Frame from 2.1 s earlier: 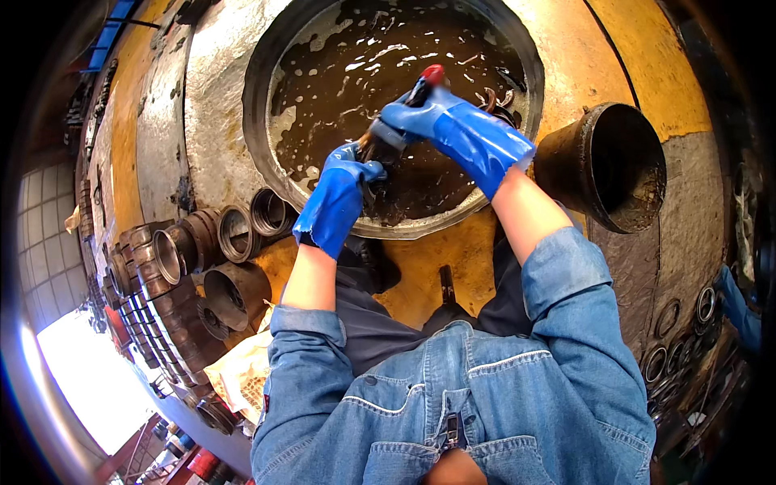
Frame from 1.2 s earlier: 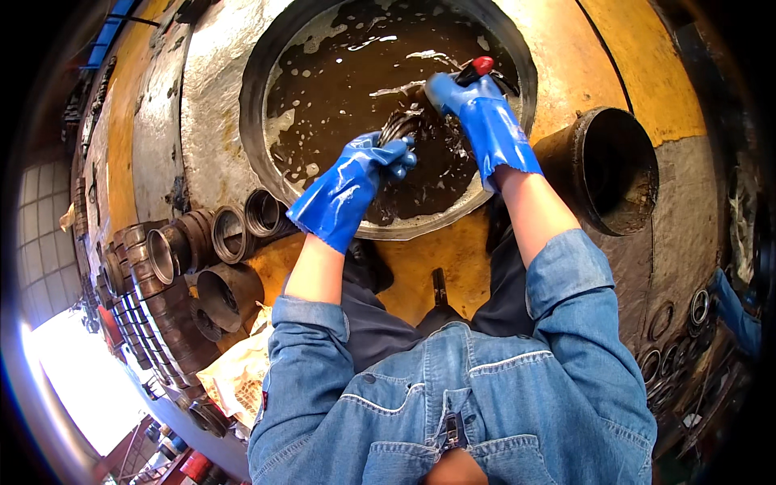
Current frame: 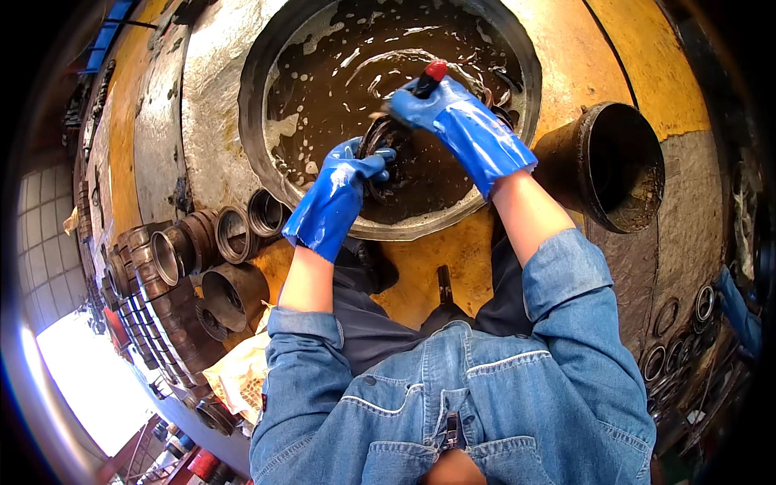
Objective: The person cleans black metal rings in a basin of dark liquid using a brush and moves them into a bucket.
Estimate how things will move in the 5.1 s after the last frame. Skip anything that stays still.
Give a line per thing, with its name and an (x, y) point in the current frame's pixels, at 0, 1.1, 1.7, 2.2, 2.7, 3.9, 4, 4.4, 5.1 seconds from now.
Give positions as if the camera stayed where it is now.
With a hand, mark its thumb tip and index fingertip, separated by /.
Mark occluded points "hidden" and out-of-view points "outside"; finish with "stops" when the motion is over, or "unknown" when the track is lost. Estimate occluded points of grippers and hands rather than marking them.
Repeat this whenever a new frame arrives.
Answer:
brush with red-tipped black handle: (415, 95) (406, 101) (432, 96) (469, 78) (412, 95) (469, 76) (464, 78) (405, 99) (428, 103)
bunch of black metal rings: (384, 154) (370, 154) (381, 157) (391, 139) (368, 148) (388, 126) (390, 145) (377, 166) (379, 152)
left hand: (383, 154)/(385, 139) (374, 156)/(377, 142) (382, 158)/(388, 155) (397, 139)/(407, 138) (369, 157)/(374, 145) (406, 140)/(411, 137) (396, 136)/(404, 137) (383, 156)/(389, 149) (372, 158)/(377, 150)
right hand: (398, 106)/(409, 114) (400, 109)/(407, 121) (423, 103)/(435, 109) (452, 80)/(463, 92) (394, 102)/(401, 117) (455, 74)/(468, 86) (450, 80)/(460, 93) (389, 108)/(393, 114) (417, 109)/(427, 111)

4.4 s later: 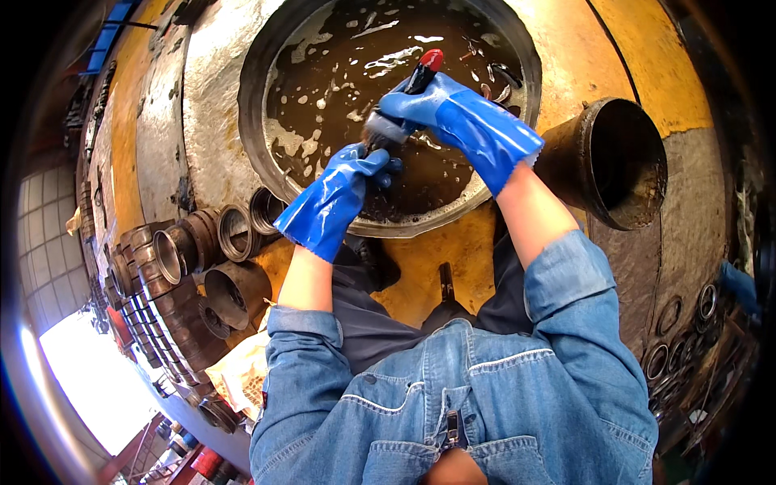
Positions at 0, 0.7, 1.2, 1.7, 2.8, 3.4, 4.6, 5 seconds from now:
brush with red-tipped black handle: (405, 97) (428, 101) (469, 77) (403, 101) (472, 71) (411, 95) (464, 77) (404, 98)
bunch of black metal rings: (377, 164) (379, 150) (389, 124) (367, 153) (389, 113) (369, 150) (380, 139) (369, 153)
left hand: (383, 154)/(389, 147) (372, 156)/(378, 148) (405, 150)/(409, 136) (366, 162)/(372, 146) (406, 145)/(405, 132) (373, 152)/(376, 141) (378, 132)/(392, 131) (373, 152)/(377, 142)
right hand: (389, 106)/(394, 112) (417, 107)/(427, 109) (454, 74)/(461, 85) (392, 105)/(403, 112) (456, 70)/(467, 79) (403, 100)/(410, 112) (454, 79)/(459, 88) (391, 105)/(401, 109)

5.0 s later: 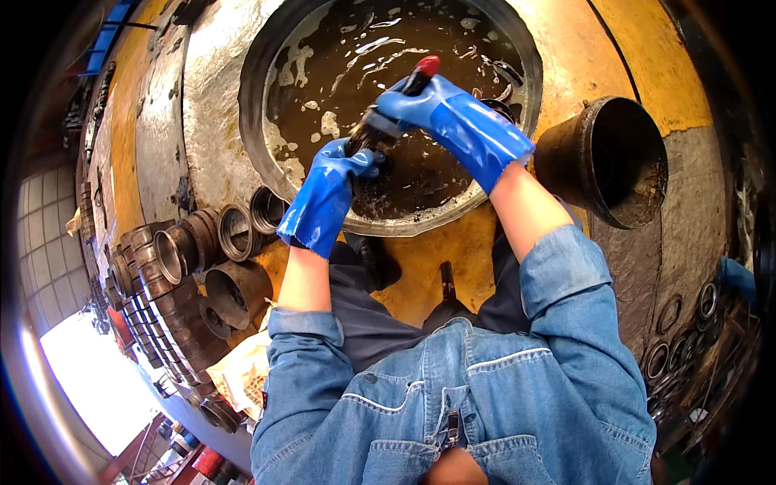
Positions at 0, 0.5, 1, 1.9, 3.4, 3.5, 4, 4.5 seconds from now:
brush with red-tipped black handle: (400, 98) (393, 102) (449, 80) (461, 59) stops
bunch of black metal rings: (366, 154) (359, 159) (372, 140) (333, 131) (372, 103) (379, 97) (336, 124) (337, 112)
left hand: (369, 153)/(374, 143) (366, 158)/(371, 149) (362, 132)/(374, 130) (279, 134)/(300, 115) (333, 126)/(344, 115) (336, 124)/(347, 113) (281, 127)/(299, 106) (269, 126)/(279, 108)
right hand: (387, 106)/(397, 109) (384, 108)/(394, 115) (463, 41)/(477, 40) (401, 114)/(392, 126) (430, 63)/(416, 63) (438, 55)/(424, 53) (460, 28)/(439, 32) (391, 100)/(402, 116)

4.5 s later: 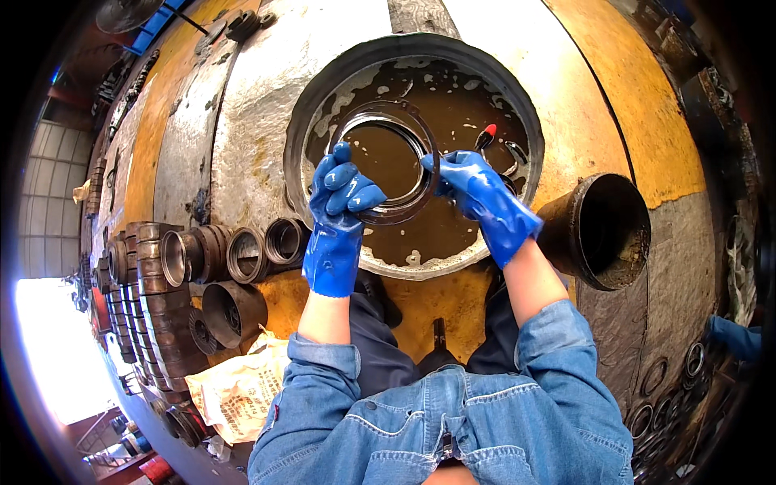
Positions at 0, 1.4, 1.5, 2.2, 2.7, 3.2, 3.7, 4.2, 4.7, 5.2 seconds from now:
bunch of black metal rings: (383, 161) (429, 158) (432, 159) (418, 177) (403, 166) (403, 165) (372, 152) (374, 163) (399, 159) (409, 155)
thin black metal ring: hidden hidden hidden (459, 138) (466, 136) (474, 134) (511, 131) (474, 175) (449, 162) (477, 151)
left hand: (327, 158)/(343, 145) (374, 154)/(405, 157) (386, 160)/(407, 160) (386, 164)/(386, 155) (362, 160)/(363, 141) (361, 163)/(364, 149) (340, 158)/(349, 142) (308, 154)/(323, 139) (361, 165)/(371, 153) (368, 159)/(379, 145)
right hand: (426, 161)/(431, 176) (476, 112)/(460, 111) (478, 115)/(460, 115) (453, 127)/(435, 141) (463, 125)/(441, 137) (464, 122)/(441, 131) (511, 103)/(489, 100) (467, 125)/(454, 130) (438, 141)/(421, 144) (456, 131)/(446, 138)

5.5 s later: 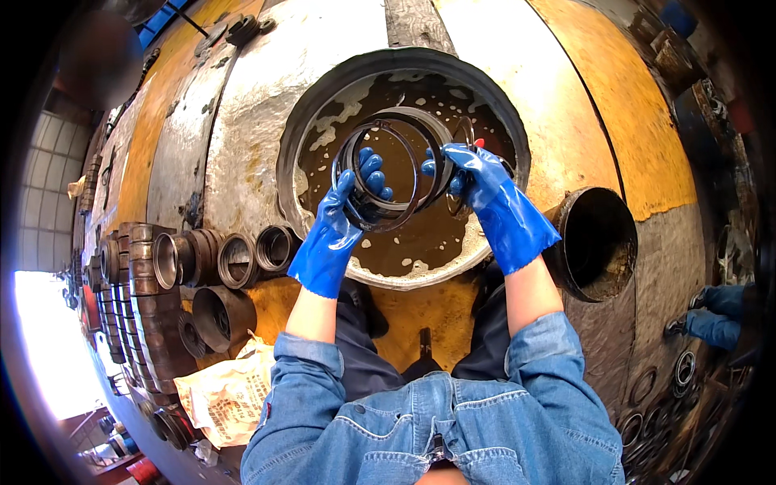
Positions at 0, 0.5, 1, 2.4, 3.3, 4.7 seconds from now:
thin black metal ring: (462, 166) (462, 146) (459, 145) (451, 157) (471, 148) (462, 138)

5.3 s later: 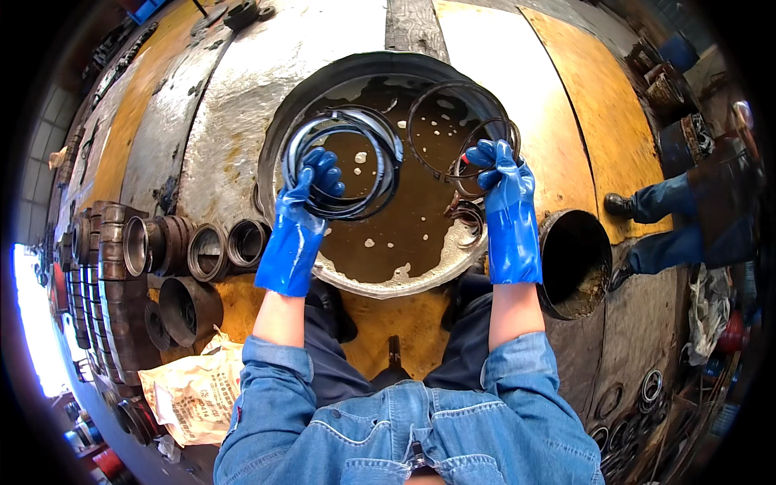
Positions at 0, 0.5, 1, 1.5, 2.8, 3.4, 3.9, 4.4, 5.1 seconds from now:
bunch of black metal rings: (342, 162) (345, 167) (367, 171) (377, 171) (255, 373) (179, 323) hidden hidden hidden
thin black metal ring: (487, 156) (468, 157) (439, 160) (436, 164) (410, 222) (415, 224) (402, 221) (414, 173) hidden
left hand: (305, 170)/(317, 153) (312, 170)/(321, 154) (325, 164)/(346, 155) (345, 168)/(362, 157) (231, 364)/(239, 355) (174, 337)/(174, 337) (182, 292)/(185, 282) (364, 212)/(383, 215) (275, 169)/(271, 172)
right hand: (499, 142)/(485, 144) (486, 147)/(471, 146) (436, 156)/(429, 166) (437, 150)/(425, 160) (411, 229)/(411, 227) (416, 232)/(417, 232) (411, 216)/(403, 215) (463, 169)/(441, 163) (412, 240)/(413, 237)

